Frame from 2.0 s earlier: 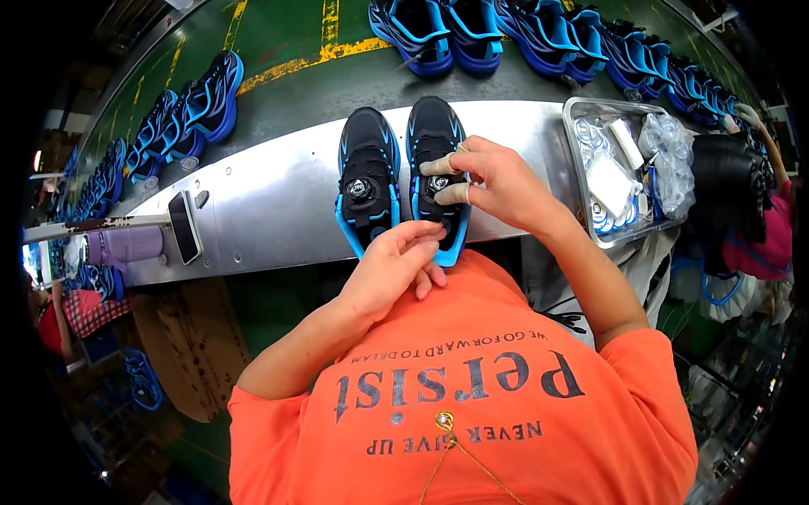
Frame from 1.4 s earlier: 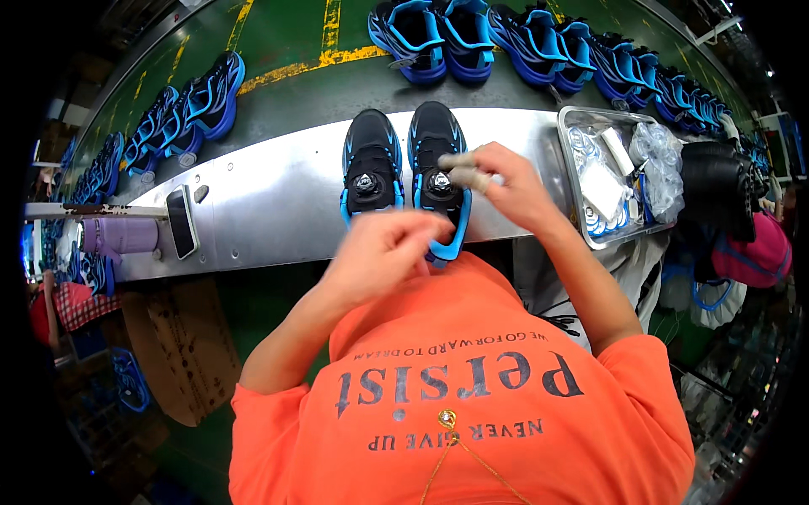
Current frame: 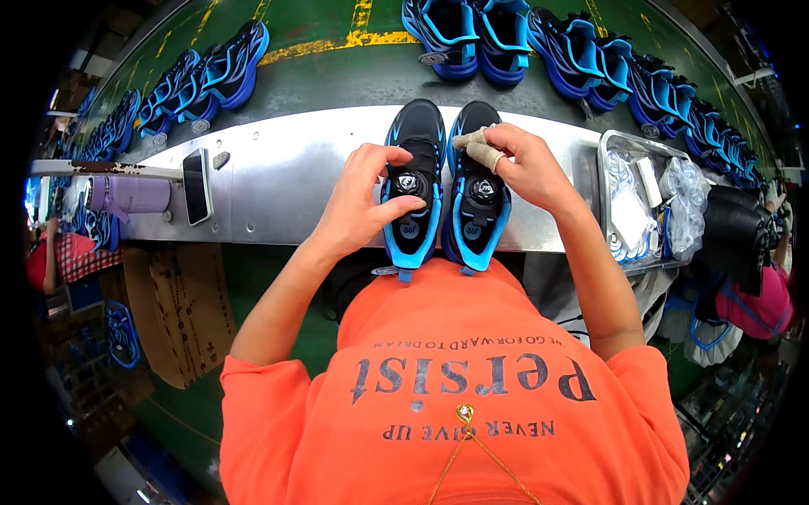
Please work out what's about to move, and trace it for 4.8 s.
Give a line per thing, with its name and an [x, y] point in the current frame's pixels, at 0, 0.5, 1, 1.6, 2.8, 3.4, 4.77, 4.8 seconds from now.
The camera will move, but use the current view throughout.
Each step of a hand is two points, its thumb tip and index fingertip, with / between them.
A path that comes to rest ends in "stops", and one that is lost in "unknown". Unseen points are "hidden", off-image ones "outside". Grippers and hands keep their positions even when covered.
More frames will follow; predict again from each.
black and blue dial sneaker: [412, 183] [414, 178] [339, 113] [263, 55] stops
black and blue dial sneaker: [478, 183] [479, 182] [397, 119] [317, 30] stops
black and blue dial sneaker: [442, 35] [442, 35] [442, 35] [433, 44] [422, 185] [425, 179] [437, 178] [439, 177]
black and blue dial sneaker: [503, 39] [503, 39] [503, 39] [491, 42] [502, 188] [510, 189] stops
left hand: [400, 188]/[412, 156] [410, 245]/[417, 219] [360, 110]/[353, 127] [455, 65]/[442, 59] [412, 223]/[439, 205] [441, 195]/[438, 179] [461, 200]/[466, 166] [461, 202]/[468, 168]
right hand: [471, 146]/[464, 145] [499, 154]/[490, 146] [532, 144]/[522, 136] [497, 78]/[501, 67] [510, 230]/[487, 205] [507, 201]/[483, 181] [523, 205]/[508, 175] [524, 206]/[509, 177]

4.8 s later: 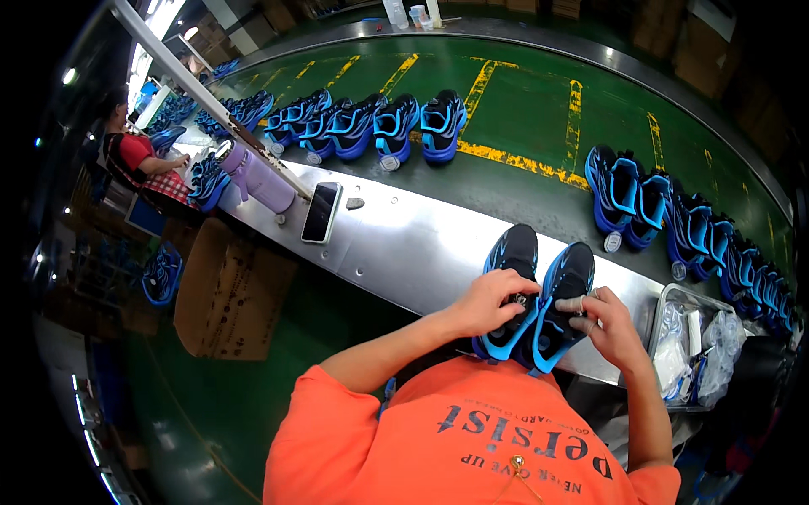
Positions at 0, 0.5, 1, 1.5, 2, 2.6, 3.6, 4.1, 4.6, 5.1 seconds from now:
black and blue dial sneaker: [560, 307] [572, 305] [569, 305] [573, 307] [575, 309] [586, 310] stops
left hand: [519, 312]/[533, 286] [526, 328]/[533, 320] [561, 327]/[565, 332] [563, 332]/[568, 332] [568, 331]/[574, 332] [582, 317]/[567, 309] [565, 346]/[572, 342] [535, 300]/[546, 282] [537, 308]/[548, 283] [534, 313]/[546, 290]
right hand: [569, 329]/[564, 301] [568, 321]/[566, 299] [564, 319]/[562, 295] [564, 325]/[565, 302] [575, 318]/[574, 294] [587, 328]/[602, 284] [583, 326]/[582, 302] [592, 308]/[597, 281] [597, 302]/[596, 287] [597, 305]/[592, 292]

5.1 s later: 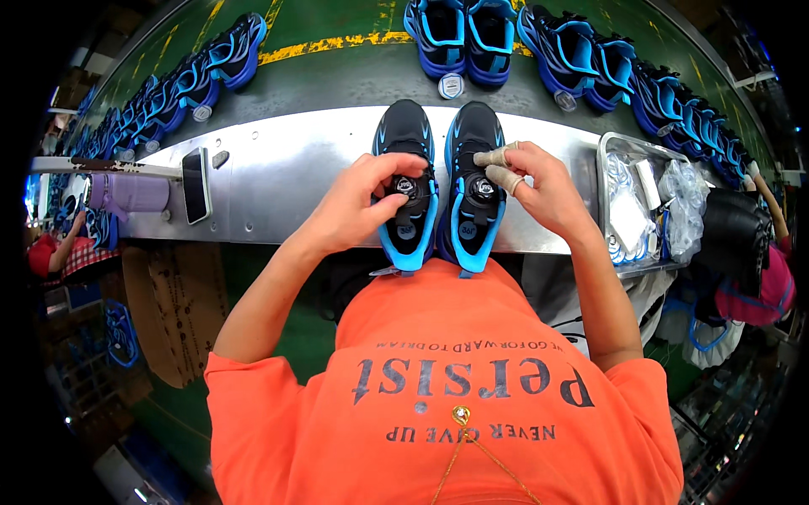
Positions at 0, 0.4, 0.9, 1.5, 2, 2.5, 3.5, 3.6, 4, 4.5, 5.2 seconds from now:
black and blue dial sneaker: [407, 184] [409, 183] [401, 182] [389, 183] [382, 181] [383, 173] [255, 51] stops
black and blue dial sneaker: [475, 186] [478, 185] [472, 184] [295, 41] stops
black and blue dial sneaker: [437, 35] [437, 35] [437, 35] [437, 35] [437, 35] [437, 35] [381, 32] [373, 50] [350, 184] [368, 195] [366, 195]
black and blue dial sneaker: [489, 40] [489, 40] [489, 40] [489, 40] [489, 40] [489, 40] [434, 35] [430, 53] [427, 173] [442, 185] [440, 187]
left hand: [406, 207]/[414, 174] [410, 194]/[417, 156] [408, 195]/[414, 162] [373, 217]/[393, 215] [363, 218]/[381, 210] [425, 264]/[428, 231] [397, 66]/[391, 49] [397, 73]/[390, 64] [374, 276]/[383, 248] [379, 186]/[391, 163] [406, 233]/[403, 202]
right hand: [494, 173]/[482, 158] [493, 172]/[482, 158] [490, 171]/[481, 157] [393, 200]/[374, 177] [371, 193]/[366, 169] [373, 182]/[369, 161] [428, 67]/[442, 52] [431, 82]/[447, 71] [460, 257]/[452, 227] [452, 167]/[442, 139] [448, 225]/[434, 187]

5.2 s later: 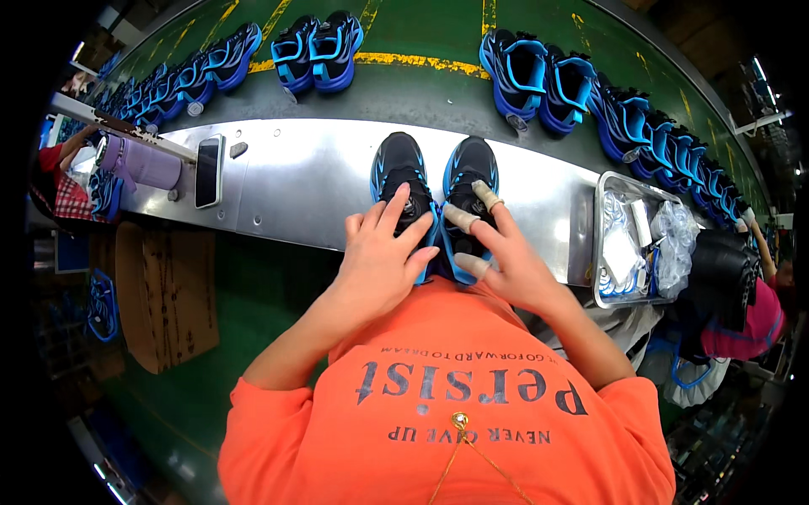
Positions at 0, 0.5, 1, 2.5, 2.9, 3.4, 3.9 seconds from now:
black and blue dial sneaker: [402, 205] [408, 207] [423, 208] [446, 207] stops
black and blue dial sneaker: [470, 207] [476, 213] [491, 214] [510, 215] stops
left hand: [425, 250]/[425, 219] [437, 214]/[434, 204] [440, 221]/[446, 192] [447, 213]/[458, 197] [506, 239]/[504, 243] [510, 241]/[514, 244] [509, 240]/[515, 242]
right hand: [468, 245]/[459, 207] [498, 230]/[472, 210] [511, 226]/[497, 195] [509, 225]/[500, 204] stops

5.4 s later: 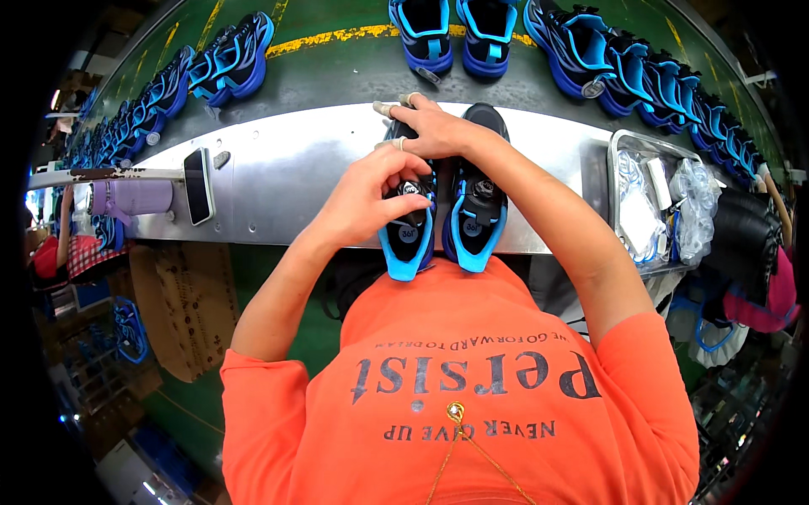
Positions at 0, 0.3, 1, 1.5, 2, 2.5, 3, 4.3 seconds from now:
black and blue dial sneaker: [408, 193] [410, 190] [317, 104] [287, 35] stops
black and blue dial sneaker: [478, 189] [478, 189] [373, 110] [333, 32] stops
black and blue dial sneaker: [423, 34] [423, 34] [423, 34] [411, 24] [418, 176] [434, 186] [440, 184] [449, 183]
black and blue dial sneaker: [488, 35] [488, 35] [488, 35] [476, 21] [495, 171] [511, 192] [518, 197] [538, 194]
left hand: [422, 204]/[424, 173] [405, 202]/[407, 181] [342, 94]/[336, 120] [438, 58]/[424, 48] [422, 265]/[418, 225] [441, 238]/[457, 223] [448, 219]/[464, 193] [449, 202]/[459, 180]
right hand: [389, 152]/[376, 105] [396, 138]/[387, 99] [519, 110]/[507, 92] [480, 61]/[486, 48] [513, 251]/[502, 210] [529, 218]/[506, 179] [507, 218]/[497, 185] [510, 209]/[500, 185]

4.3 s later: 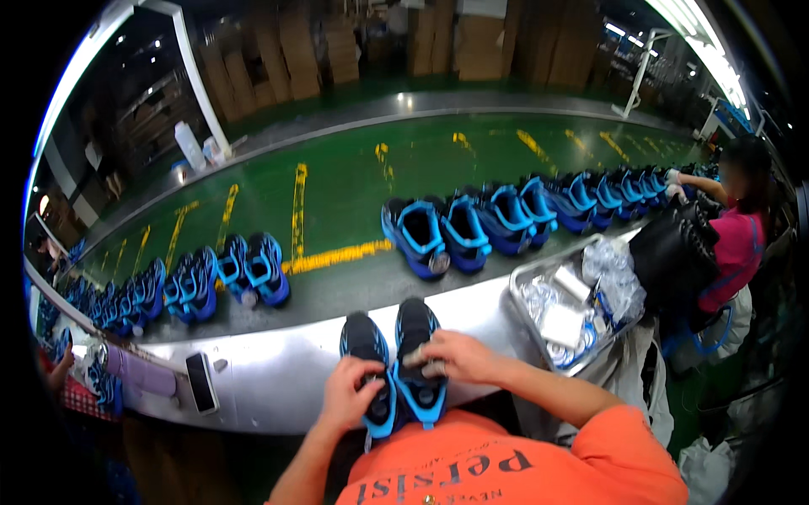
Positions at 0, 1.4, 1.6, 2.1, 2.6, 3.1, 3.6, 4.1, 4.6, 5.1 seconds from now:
black and blue dial sneaker: [369, 372] [374, 363] [374, 363] [382, 366] [388, 359] [388, 359] [388, 359] [388, 359] [388, 359] [399, 356]
black and blue dial sneaker: [420, 360] [419, 357] [417, 356] [427, 354] [434, 350] [432, 349] [431, 351] [434, 343] [438, 341] [441, 341]
left hand: [378, 386]/[380, 368] [406, 386]/[409, 361] [416, 381]/[423, 360] [385, 366]/[387, 357] [416, 379]/[424, 364] [412, 382]/[416, 367] [385, 317]/[395, 318] [446, 366]/[452, 365] [449, 362]/[455, 359] [402, 365]/[397, 345]
right hand: [424, 377]/[409, 362] [437, 359]/[421, 340] [432, 401]/[423, 394] [443, 361]/[425, 346] [438, 341]/[427, 332] [441, 336]/[428, 334] [440, 342]/[426, 333] [441, 353]/[427, 338] [443, 351]/[430, 336] [436, 325]/[427, 307]

